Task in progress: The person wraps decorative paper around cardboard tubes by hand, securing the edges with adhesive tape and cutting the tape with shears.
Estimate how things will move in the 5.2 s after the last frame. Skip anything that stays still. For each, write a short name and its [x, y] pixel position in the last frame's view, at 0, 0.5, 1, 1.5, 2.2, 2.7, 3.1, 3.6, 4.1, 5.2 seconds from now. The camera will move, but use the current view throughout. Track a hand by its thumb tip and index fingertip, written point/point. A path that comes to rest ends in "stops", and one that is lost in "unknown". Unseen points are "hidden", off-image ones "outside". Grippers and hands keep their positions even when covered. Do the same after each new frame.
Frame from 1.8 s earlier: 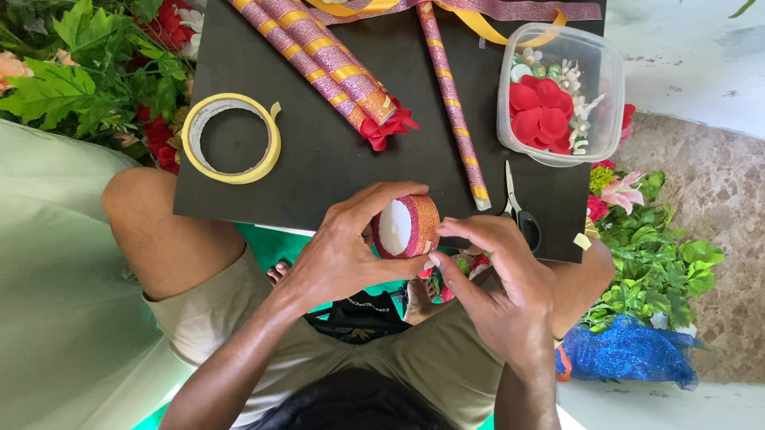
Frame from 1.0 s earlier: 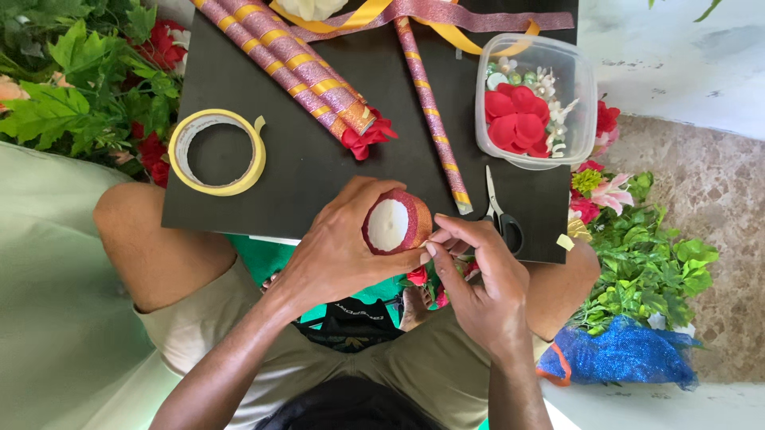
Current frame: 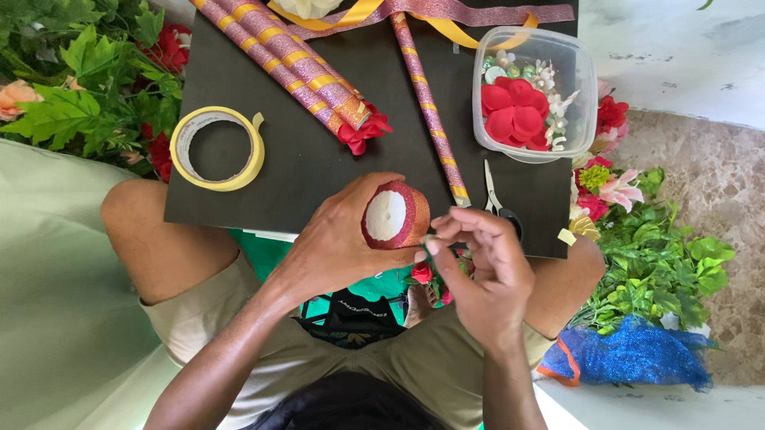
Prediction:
red glitter ribbon spool: [394, 215] [399, 209] [418, 196] [411, 203] [427, 180] stops
yellow tape roll: [216, 148] [216, 148] [216, 148] [216, 148] [216, 148] [216, 148] [216, 148] [223, 148] [257, 285] [274, 276]
black-handled scissors: [494, 203] [494, 203] [494, 203] [494, 203] [494, 203] [494, 203] [494, 203] [488, 212] [514, 226] [256, 203]
small narrow strip of pale tape: hidden [453, 193] [455, 184] [454, 166] [376, 255] [340, 241] stops
left hand: [415, 254]/[404, 188] [417, 235]/[402, 159] [436, 243]/[417, 147] [424, 232]/[427, 185] [411, 160]/[402, 143] [274, 148]/[261, 139] [286, 170]/[221, 106] [269, 174]/[208, 100] [270, 305]/[265, 244] [287, 279]/[288, 240]
right hand: [429, 247]/[453, 214] [426, 243]/[492, 187] [428, 221]/[495, 175] [438, 221]/[499, 152] [383, 260]/[397, 229] [350, 238]/[357, 214] [343, 234]/[358, 211] [483, 223]/[513, 220] [522, 250]/[526, 242] [291, 223]/[299, 207]

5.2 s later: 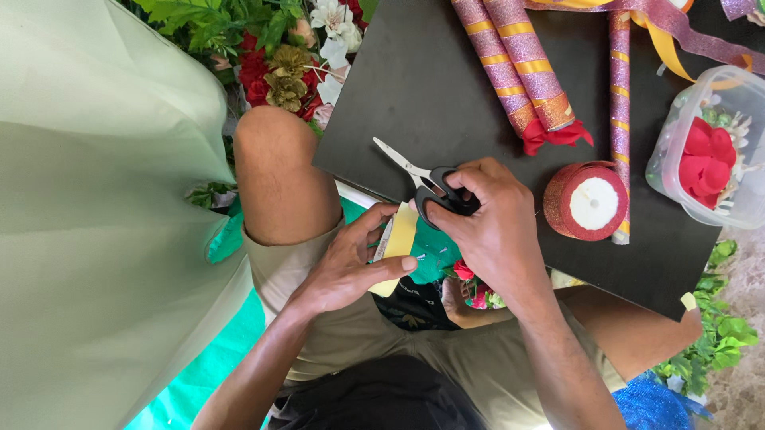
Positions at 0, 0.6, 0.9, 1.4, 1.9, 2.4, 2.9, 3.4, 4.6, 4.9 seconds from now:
yellow tape roll: [392, 251] [393, 251] [392, 251] [390, 259] [382, 274] [376, 282] [383, 280] [380, 282] stops
black-handled scissors: [428, 179] [422, 178] [430, 187] [420, 175] [420, 176] [426, 180] [475, 254] [477, 263] [459, 243] [459, 243]
left hand: [414, 261]/[408, 216] [414, 259]/[413, 217] [413, 259]/[407, 214] [410, 275]/[404, 227] [407, 279]/[399, 243] [405, 282]/[398, 246] [405, 227]/[418, 249] [406, 224]/[426, 245] [407, 225]/[417, 249] [409, 225]/[418, 249]
right hand: [431, 204]/[446, 191] [429, 203]/[445, 189] [440, 208]/[452, 192] [425, 200]/[447, 190] [421, 199]/[443, 192] [425, 203]/[449, 194] [454, 284]/[484, 287] [455, 282]/[522, 303] [437, 267]/[487, 275] [434, 263]/[487, 272]

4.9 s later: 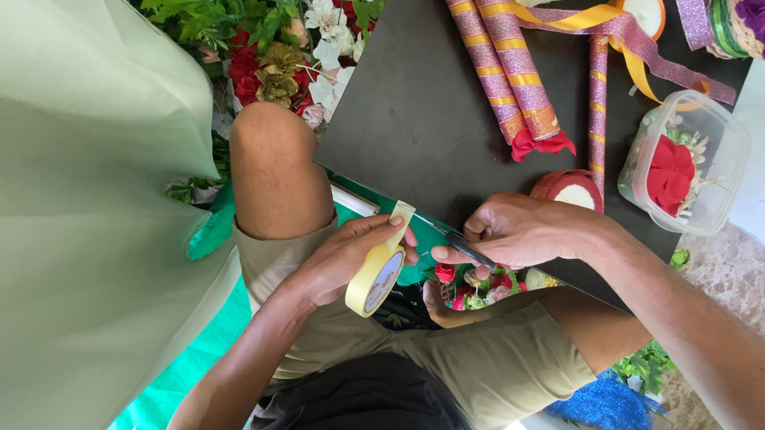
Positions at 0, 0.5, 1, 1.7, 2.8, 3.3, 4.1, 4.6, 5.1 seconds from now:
yellow tape roll: [374, 278] [374, 278] [360, 297] [395, 274] [397, 277] [394, 278] [394, 278] [382, 297] [415, 285]
black-handled scissors: [454, 240] [453, 237] [450, 263] [436, 192] [485, 263] [479, 253] [468, 248] [468, 265] [469, 204]
left hand: [407, 222]/[414, 245] [406, 221]/[413, 245] [394, 245]/[402, 268] [423, 225]/[436, 244] [424, 228]/[438, 252] [421, 226]/[437, 247] [422, 227]/[435, 248] [415, 246]/[426, 271] [447, 239]/[457, 255]
right hand: [431, 258]/[478, 268] [438, 261]/[483, 265] [449, 284]/[474, 287] [441, 213]/[457, 202] [465, 283]/[529, 305] [472, 266]/[506, 286] [450, 271]/[490, 284] [453, 287]/[487, 297] [469, 225]/[484, 224]

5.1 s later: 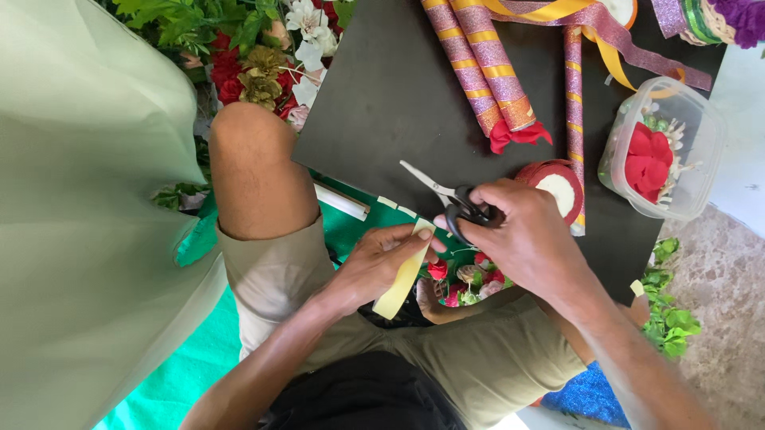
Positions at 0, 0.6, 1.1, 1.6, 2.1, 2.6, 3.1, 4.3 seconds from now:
yellow tape roll: [399, 281] [400, 276] [401, 277] [402, 278] [402, 278] [401, 278] [401, 277] [343, 247]
black-handled scissors: [451, 198] [436, 196] [442, 197] [478, 255] [478, 252] [470, 250] [469, 248] [388, 164]
left hand: [430, 234]/[441, 249] [430, 228]/[441, 243] [430, 229]/[444, 245] [430, 231]/[440, 247] [428, 230]/[440, 250] [428, 229]/[439, 250] [429, 230]/[437, 251] [371, 198]/[385, 215]
right hand: [451, 219]/[466, 217] [441, 214]/[460, 210] [452, 217]/[465, 205] [468, 282]/[507, 294] [468, 271]/[506, 288] [457, 268]/[491, 287] [462, 268]/[499, 279] [387, 189]/[409, 189]

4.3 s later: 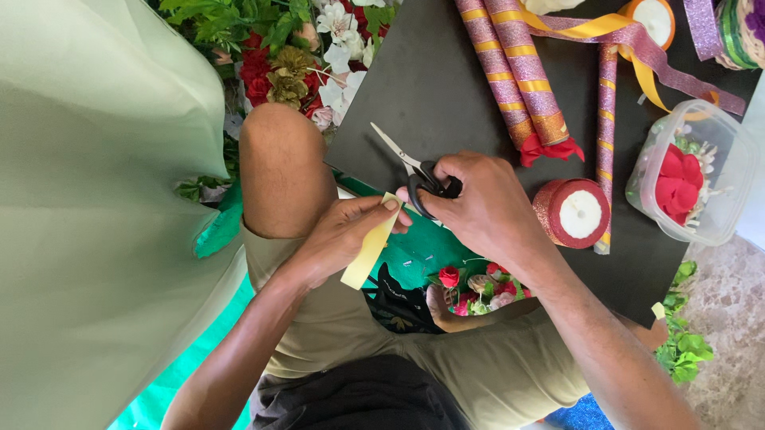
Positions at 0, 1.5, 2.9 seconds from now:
black-handled scissors: [417, 171] [443, 210] [438, 228]
right hand: [415, 196]/[435, 196] [433, 233]/[468, 247] [424, 245]/[470, 264]

